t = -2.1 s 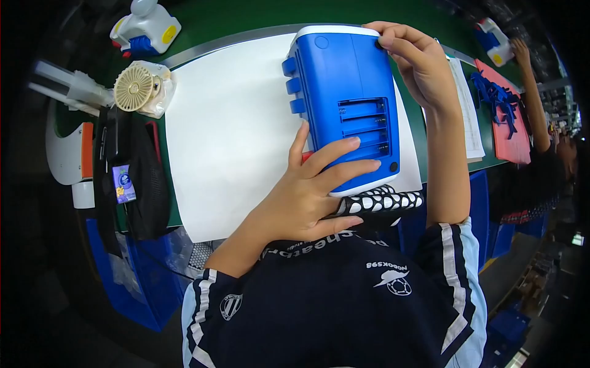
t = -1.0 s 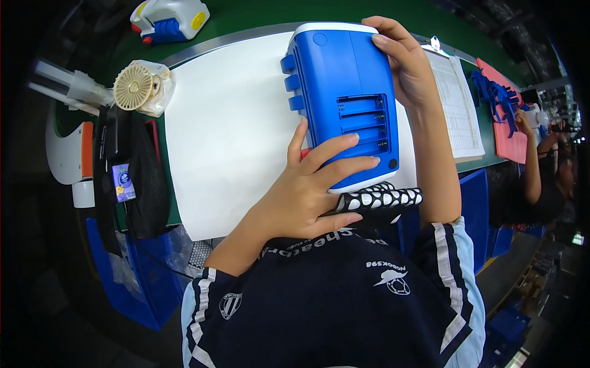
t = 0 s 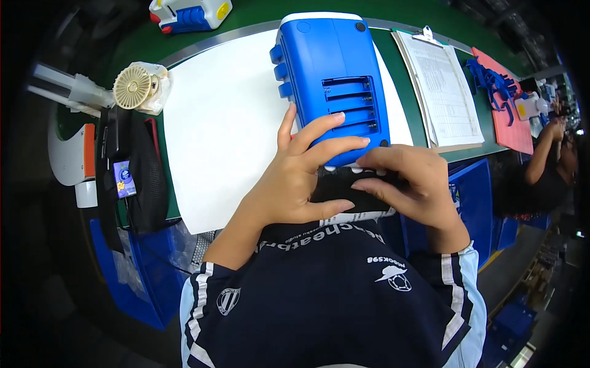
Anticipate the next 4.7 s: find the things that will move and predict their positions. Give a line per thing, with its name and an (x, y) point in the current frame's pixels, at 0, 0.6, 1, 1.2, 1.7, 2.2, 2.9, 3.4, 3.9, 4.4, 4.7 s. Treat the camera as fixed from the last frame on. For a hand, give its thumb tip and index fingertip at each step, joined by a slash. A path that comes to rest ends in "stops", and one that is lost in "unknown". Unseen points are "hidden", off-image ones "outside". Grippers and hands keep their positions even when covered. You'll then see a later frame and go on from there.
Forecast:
blue and white toy machine: (331, 87) (332, 87) (331, 85) (329, 86) (328, 85) (328, 86) (331, 85) (336, 84) (345, 84) stops
black sheet of adhesive pads with printed backing: (348, 190) (361, 185) (366, 185) (368, 186) (367, 187) (367, 188) (365, 183) (355, 188) (363, 180) stops
small round black pad: (356, 167) (385, 146) (313, 27) (319, 28) (320, 27) (319, 27) (346, 22) stops
small round black pad: hidden hidden hidden hidden hidden hidden hidden (354, 177) (368, 149) stops
left hand: (348, 199)/(362, 152) (343, 193)/(350, 164) (344, 197)/(363, 154) (349, 196)/(365, 155) (346, 203)/(372, 164) (353, 198)/(348, 184) (348, 193)/(341, 173) (348, 192)/(328, 184) (351, 187)/(336, 179) stops
right hand: (361, 188)/(366, 163) (392, 147)/(403, 138) (316, 17)/(321, 20) (317, 20)/(319, 23) (316, 19)/(317, 19) (316, 20)/(318, 21) (353, 111)/(356, 76) (365, 187)/(368, 174) (369, 151)/(372, 145) (370, 149)/(371, 142) (368, 150)/(369, 140)

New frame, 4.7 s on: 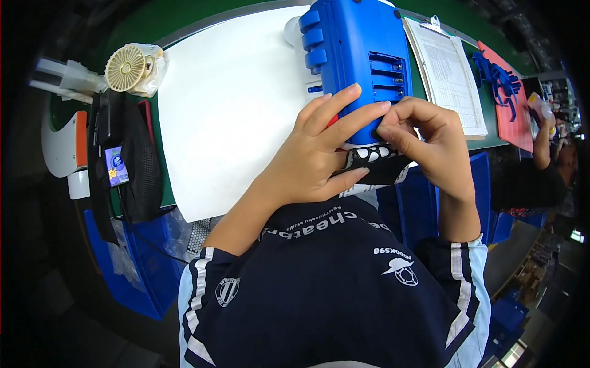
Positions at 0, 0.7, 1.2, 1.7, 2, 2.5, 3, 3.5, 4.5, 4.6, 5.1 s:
blue and white toy machine: (358, 69) (357, 70) (365, 69) (366, 64) (366, 18) hidden outside stops
blue and white toy machine: outside outside outside outside outside outside outside outside (364, 27) (356, 54) (384, 106)
black sheet of adhesive pads with printed backing: (374, 167) (374, 169) (381, 161) (378, 165) (361, 179) (337, 138) (338, 132) (335, 127) (207, 27) (219, 21) (292, 23)
left hand: (364, 173)/(343, 167) (363, 177)/(344, 171) (349, 174)/(352, 156) (353, 173)/(369, 151) (334, 193)/(360, 144) (318, 150)/(329, 112) (321, 146)/(331, 106) (318, 141)/(329, 105) (170, 53)/(198, 24) (181, 42)/(206, 32) (255, 24)/(269, 20)
right hand: (382, 134)/(383, 124) (378, 133)/(395, 114) (310, 10)/outside (317, 17)/(330, 31) outside outside outside outside (379, 99)/(355, 80) (358, 115)/(338, 105) (337, 140)/(313, 139)

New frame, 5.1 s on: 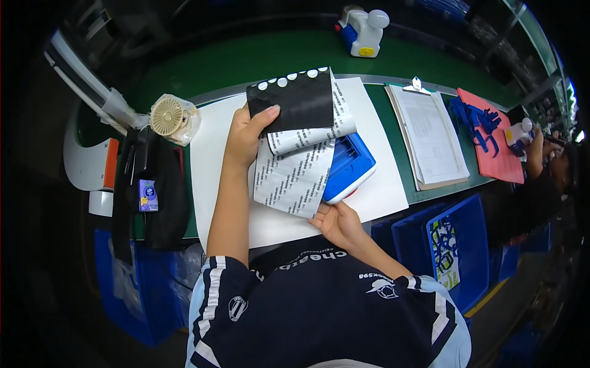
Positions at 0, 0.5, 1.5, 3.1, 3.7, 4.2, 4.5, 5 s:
blue and white toy machine: (347, 164) (360, 175) (321, 126) (324, 133) (327, 133) (328, 135) (322, 133) (322, 130)
black sheet of adhesive pads with printed backing: (297, 109) (311, 119) (348, 185) (344, 205) (346, 207) (346, 206) (342, 205) (340, 202)
small round black pad: hidden hidden (387, 160) (378, 164) (377, 166) (379, 166) (377, 165) (371, 163)
left hand: (273, 109)/(282, 104) (293, 124)/(281, 89) (336, 186)/(335, 165) (328, 204)/(339, 177) (328, 206)/(342, 180) (328, 206)/(342, 182) (329, 202)/(339, 180) (330, 199)/(339, 177)
right hand: (332, 195)/(313, 195) (400, 156)/(401, 138) (381, 168)/(380, 164) (383, 163)/(383, 163) (381, 165)/(383, 164) (379, 163)/(380, 151) (372, 160)/(368, 144) (366, 191)/(373, 181)

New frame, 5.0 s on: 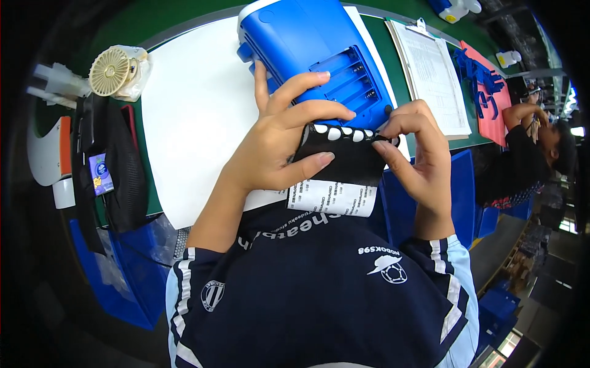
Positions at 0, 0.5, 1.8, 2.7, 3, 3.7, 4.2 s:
black sheet of adhesive pads with printed backing: (343, 161) (347, 168) (350, 165) (352, 165) (350, 162) (353, 146) (352, 151)
small round black pad: (378, 139) (395, 12) outside stops
left hand: (329, 156)/(343, 126) (324, 165)/(344, 134) (333, 167)/(354, 138) (335, 167)/(354, 138) (331, 163)/(351, 136) (339, 142)/(338, 125) (341, 144)/(348, 124)
right hand: (378, 147)/(390, 135) (406, 45)/(408, 39) outside outside outside (376, 140)/(385, 106) (400, 71)/(413, 59)

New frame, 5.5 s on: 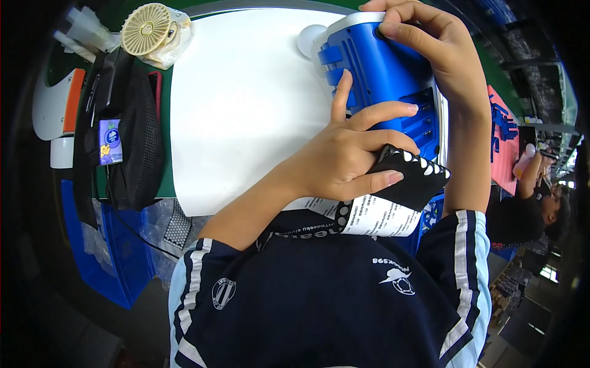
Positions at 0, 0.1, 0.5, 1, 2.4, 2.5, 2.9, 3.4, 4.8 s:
blue and white toy machine: (385, 83) (384, 82) (382, 81) (376, 81) (392, 72) (390, 75) (388, 91) (386, 89) (379, 83)
black sheet of adhesive pads with printed backing: (406, 184) (405, 183) (405, 182) (399, 173) (407, 176) (405, 180) (389, 194) (388, 195) (379, 196)
small round black pad: (380, 32) (378, 32) (377, 32) (369, 23) (384, 28) stops
small round black pad: hidden hidden hidden hidden (407, 149) (410, 160) (414, 154) (400, 158) (389, 163)
left hand: (391, 180)/(407, 166) (391, 179)/(406, 165) (390, 179)/(406, 165) (389, 167)/(397, 153) (408, 180)/(390, 152) (404, 180)/(390, 147) (387, 188)/(363, 158) (385, 189)/(346, 164) (380, 185)/(364, 165)
right hand: (434, 58)/(425, 53) (434, 58)/(425, 53) (432, 59)/(432, 45) (373, 19)/(376, 15) (419, 163)/(432, 158) (424, 173)/(437, 166) (423, 160)/(423, 154) (414, 162)/(412, 158) (399, 168)/(424, 162)

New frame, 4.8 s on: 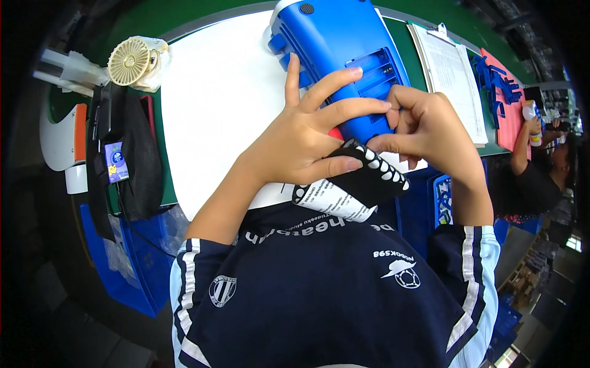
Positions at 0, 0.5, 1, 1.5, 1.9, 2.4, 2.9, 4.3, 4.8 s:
blue and white toy machine: (339, 63) (349, 75) (349, 58) (346, 80) (294, 96) (278, 99) outside hidden hidden
black sheet of adhesive pads with printed backing: (362, 178) (364, 190) (370, 180) (361, 194) (313, 204) (290, 207) (259, 120) (372, 126) (338, 145)
left hand: (358, 167)/(344, 149) (359, 179)/(332, 168) (358, 172)/(341, 161) (352, 175)/(332, 169) (284, 193)/(305, 151) (254, 198)/(284, 174) (225, 125)/(250, 123) (333, 239)/(331, 177) (281, 152)/(308, 150)
right hand: (375, 145)/(403, 134) (342, 10)/outside outside (385, 101)/(348, 114) (358, 98)/(326, 130) (357, 108)/(319, 120) outside (458, 90)/(433, 49) (380, 142)/(364, 108)

